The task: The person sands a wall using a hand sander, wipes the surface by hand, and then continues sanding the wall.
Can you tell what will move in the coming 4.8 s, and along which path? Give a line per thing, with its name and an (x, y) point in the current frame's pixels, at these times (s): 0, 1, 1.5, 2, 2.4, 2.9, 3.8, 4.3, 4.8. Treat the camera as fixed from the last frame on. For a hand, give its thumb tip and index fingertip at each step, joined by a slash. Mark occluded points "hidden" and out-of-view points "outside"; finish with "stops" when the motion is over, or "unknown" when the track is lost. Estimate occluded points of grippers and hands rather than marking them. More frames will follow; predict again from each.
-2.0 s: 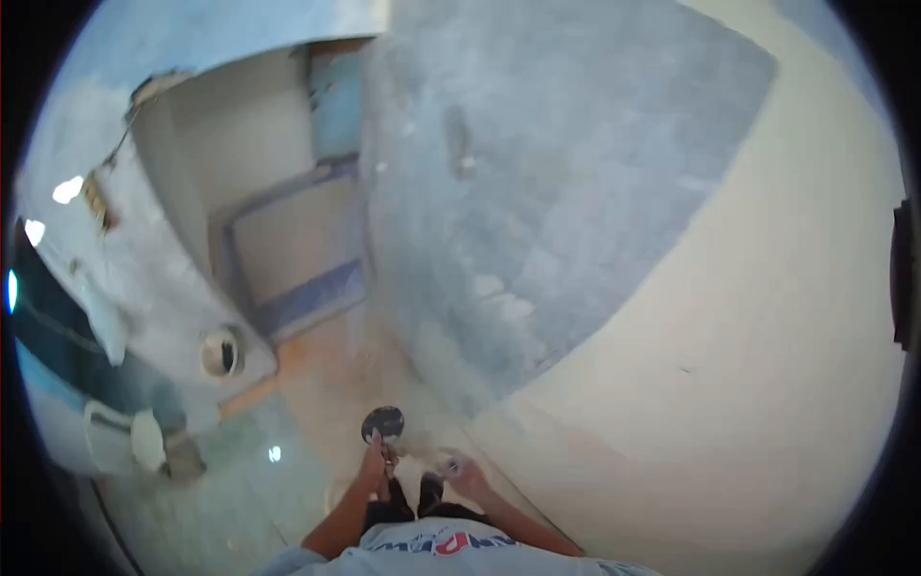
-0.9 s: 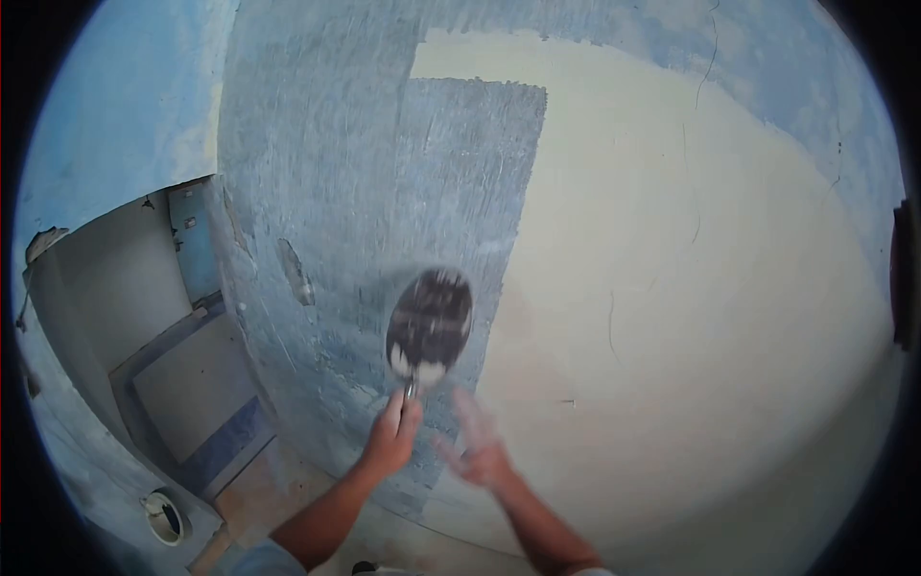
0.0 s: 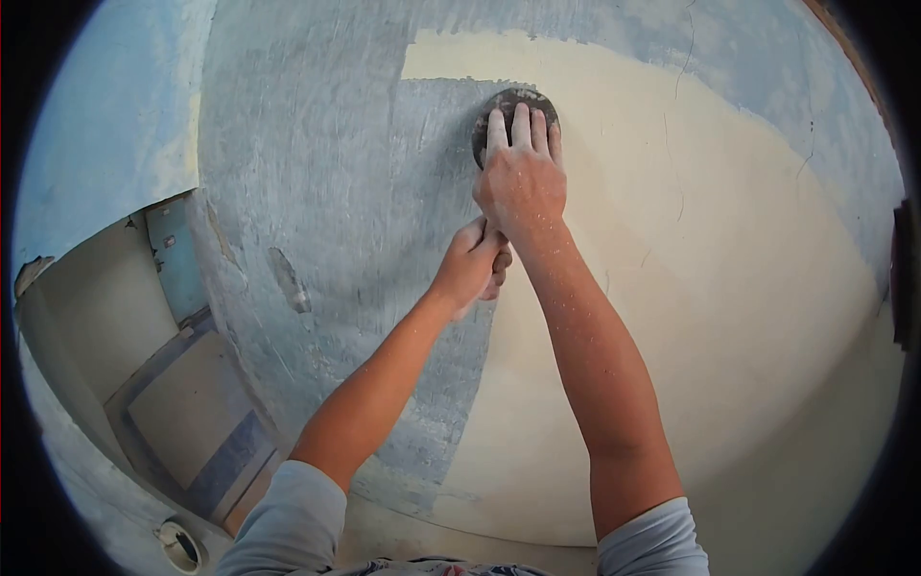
dark oval hand sander with handle: (514, 144) (512, 113) (516, 99) (517, 81) (518, 91) (505, 128) (505, 121) (507, 116) (509, 104)
left hand: (502, 218)/(503, 239) (498, 181)/(498, 210) (506, 166)/(504, 194) (513, 148)/(511, 176) (511, 158)/(512, 189) (499, 198)/(494, 225) (490, 192)/(486, 223) (495, 186)/(490, 216) (502, 169)/(495, 201)
right hand: (496, 154)/(503, 110) (492, 125)/(503, 79) (495, 109)/(506, 66) (499, 92)/(508, 48) (497, 104)/(505, 57) (459, 138)/(501, 88) (476, 134)/(497, 84) (475, 124)/(496, 78) (476, 106)/(497, 69)

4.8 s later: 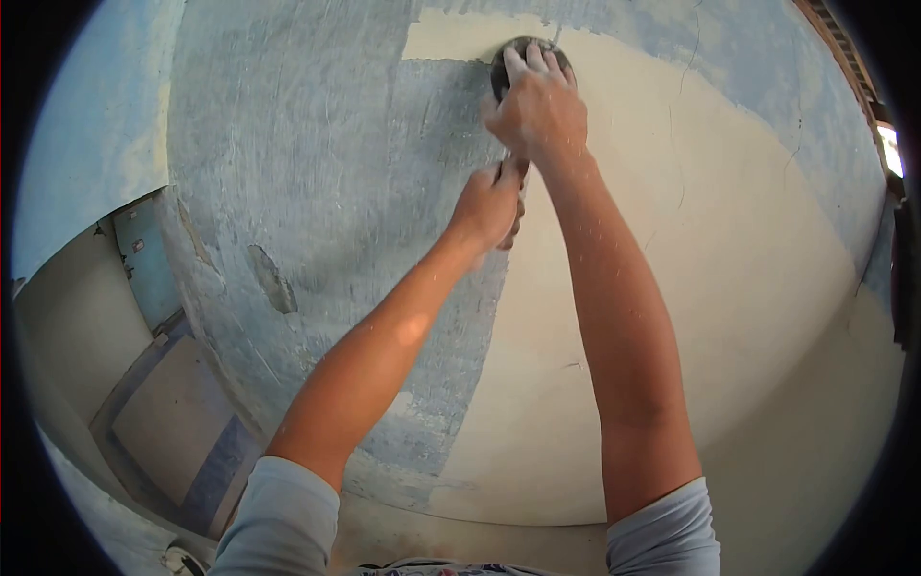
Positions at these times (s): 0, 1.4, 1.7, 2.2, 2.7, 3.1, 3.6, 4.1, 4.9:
dark oval hand sander with handle: (531, 89) (527, 126) (527, 115) (534, 64) (522, 126) (529, 79) (523, 111) (515, 112) (517, 106)
left hand: (524, 157)/(516, 190) (520, 199)/(514, 233) (518, 188)/(513, 220) (528, 129)/(523, 167) (515, 204)/(510, 236) (523, 148)/(517, 182) (515, 184)/(508, 219) (505, 188)/(497, 219) (511, 178)/(502, 214)
right hand: (493, 90)/(514, 53) (494, 136)/(511, 86) (491, 125)/(511, 78) (501, 71)/(517, 35) (490, 140)/(506, 90) (496, 87)/(512, 46) (488, 125)/(505, 74) (484, 128)/(498, 78) (482, 120)/(497, 70)

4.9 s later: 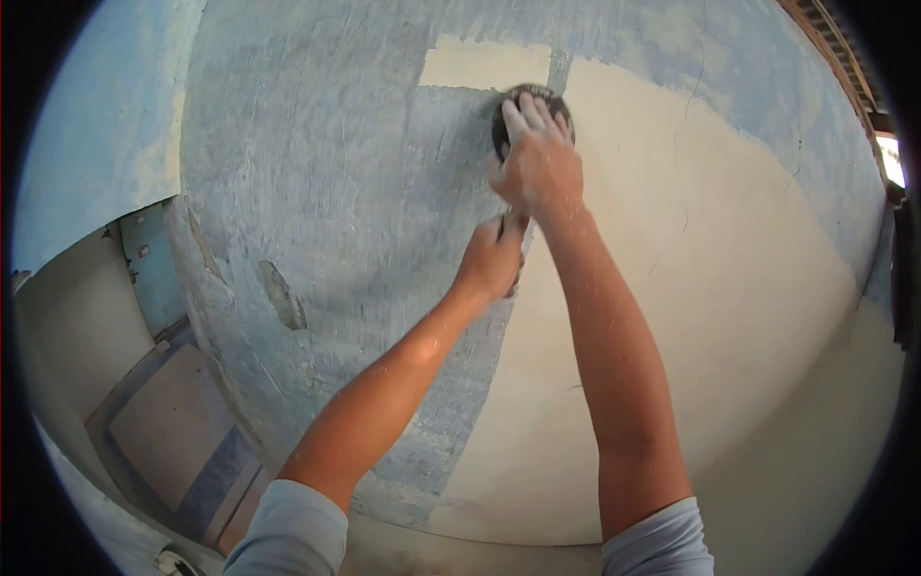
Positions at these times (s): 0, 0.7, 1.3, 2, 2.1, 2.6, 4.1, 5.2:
dark oval hand sander with handle: (531, 137) (532, 84) (517, 151) (525, 89) (520, 121) (512, 142) (515, 95) (507, 129)
left hand: (524, 207)/(515, 242) (521, 151)/(511, 186) (503, 229)/(500, 255) (516, 154)/(505, 186) (508, 194)/(500, 224) (499, 216)/(495, 243) (504, 161)/(497, 194) (491, 203)/(486, 238)
right hand: (497, 150)/(512, 100) (495, 93)/(514, 51) (484, 168)/(500, 117) (490, 90)/(508, 54) (484, 130)/(503, 83) (478, 152)/(496, 105) (479, 97)/(501, 59) (471, 139)/(492, 93)

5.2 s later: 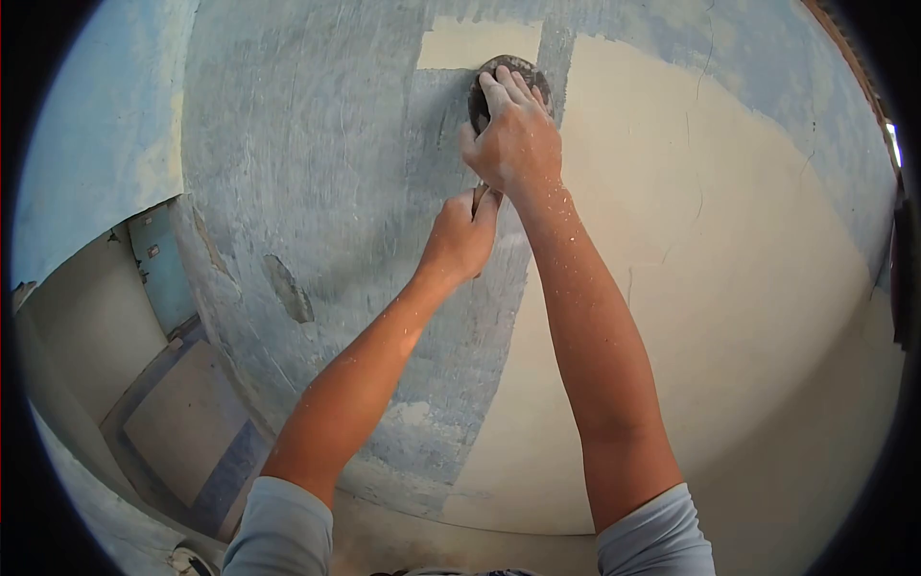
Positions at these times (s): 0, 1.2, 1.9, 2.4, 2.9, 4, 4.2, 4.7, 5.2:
dark oval hand sander with handle: (508, 109) (502, 123) (512, 63) (500, 127) (508, 54) (498, 103) (504, 62) (497, 112) (488, 123)
left hand: (494, 188)/(490, 224) (487, 205)/(487, 236) (505, 137)/(498, 171) (484, 211)/(485, 238) (500, 125)/(494, 160) (485, 177)/(482, 212) (495, 130)/(488, 165) (485, 189)/(480, 220) (473, 202)/(471, 235)
right hand: (471, 121)/(492, 72) (469, 138)/(483, 88) (478, 72)/(494, 32) (463, 143)/(480, 95) (474, 63)/(490, 23) (462, 110)/(481, 66) (467, 64)/(485, 26) (460, 121)/(478, 76) (452, 137)/(471, 87)

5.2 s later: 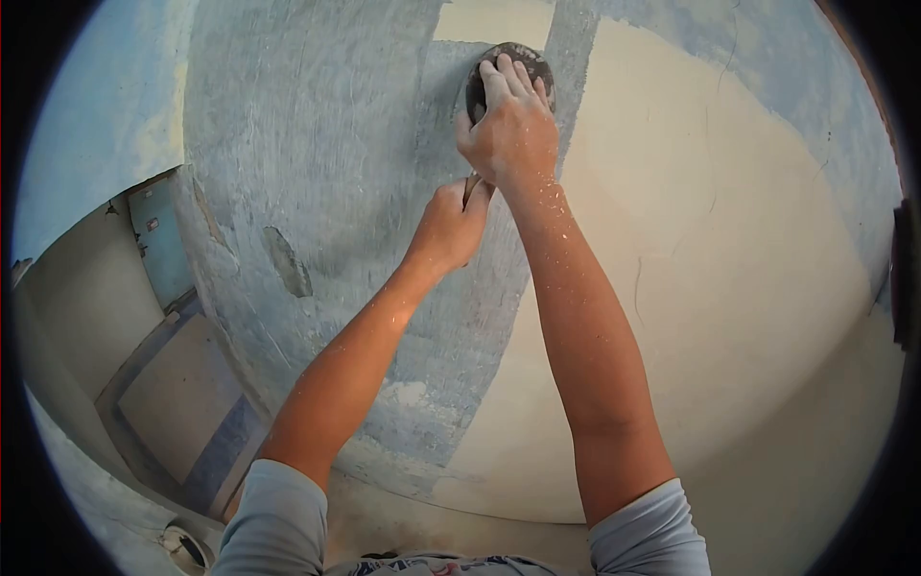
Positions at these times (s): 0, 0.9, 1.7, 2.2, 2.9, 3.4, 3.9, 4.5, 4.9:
dark oval hand sander with handle: (507, 98) (509, 92) (506, 84) (519, 51) (502, 86) (515, 26) (513, 84) (494, 103) (498, 83)
left hand: (486, 178)/(481, 212) (492, 169)/(482, 204) (488, 159)/(481, 194) (503, 126)/(492, 163) (483, 162)/(479, 201) (498, 96)/(492, 132) (496, 162)/(490, 194) (480, 179)/(472, 213) (476, 161)/(471, 194)
right hand: (467, 110)/(490, 61) (470, 102)/(492, 55) (468, 91)/(491, 47) (479, 61)/(498, 19) (464, 95)/(484, 51) (473, 34)/(493, 2) (475, 91)/(495, 48) (458, 116)/(477, 67) (459, 93)/(480, 47)

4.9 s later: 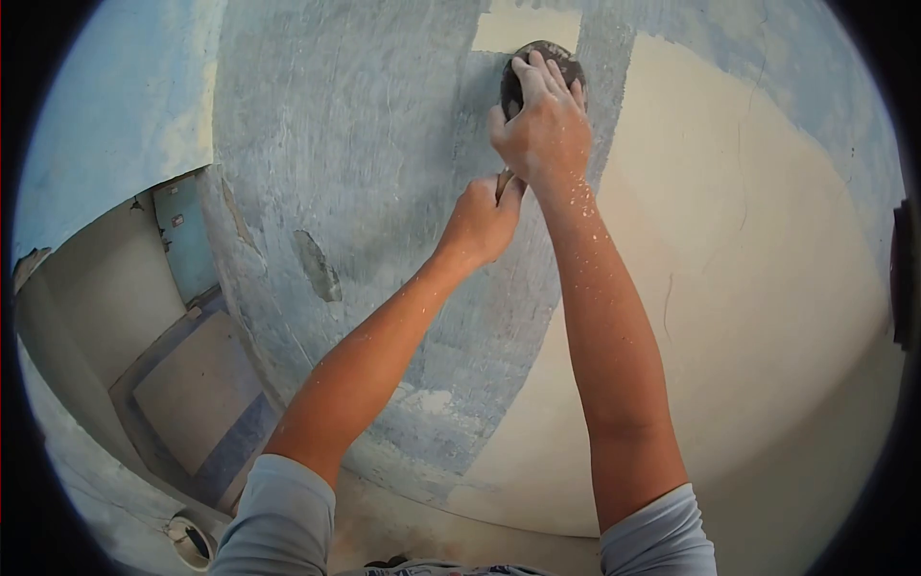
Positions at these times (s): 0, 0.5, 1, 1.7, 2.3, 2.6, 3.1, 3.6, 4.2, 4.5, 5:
dark oval hand sander with handle: (540, 96) (552, 43) (537, 111) (553, 44) (536, 114) (543, 78) (546, 74) (531, 110) (544, 39) (537, 77) (528, 113)
left hand: (517, 175)/(510, 208) (540, 110)/(531, 148) (514, 194)/(508, 225) (541, 116)/(529, 151) (514, 197)/(508, 231) (521, 156)/(516, 195) (529, 153)/(518, 189) (508, 191)/(502, 223) (529, 104)/(515, 145) (519, 151)/(511, 193) (506, 191)/(499, 226)
right hand: (500, 106)/(522, 59) (517, 47)/(528, 16) (498, 122)/(516, 76) (514, 50)/(529, 14) (500, 125)/(514, 78) (503, 86)/(520, 44) (507, 83)/(523, 44) (495, 121)/(510, 75) (508, 40)/(521, 17) (502, 84)/(517, 45) (491, 122)/(507, 77)

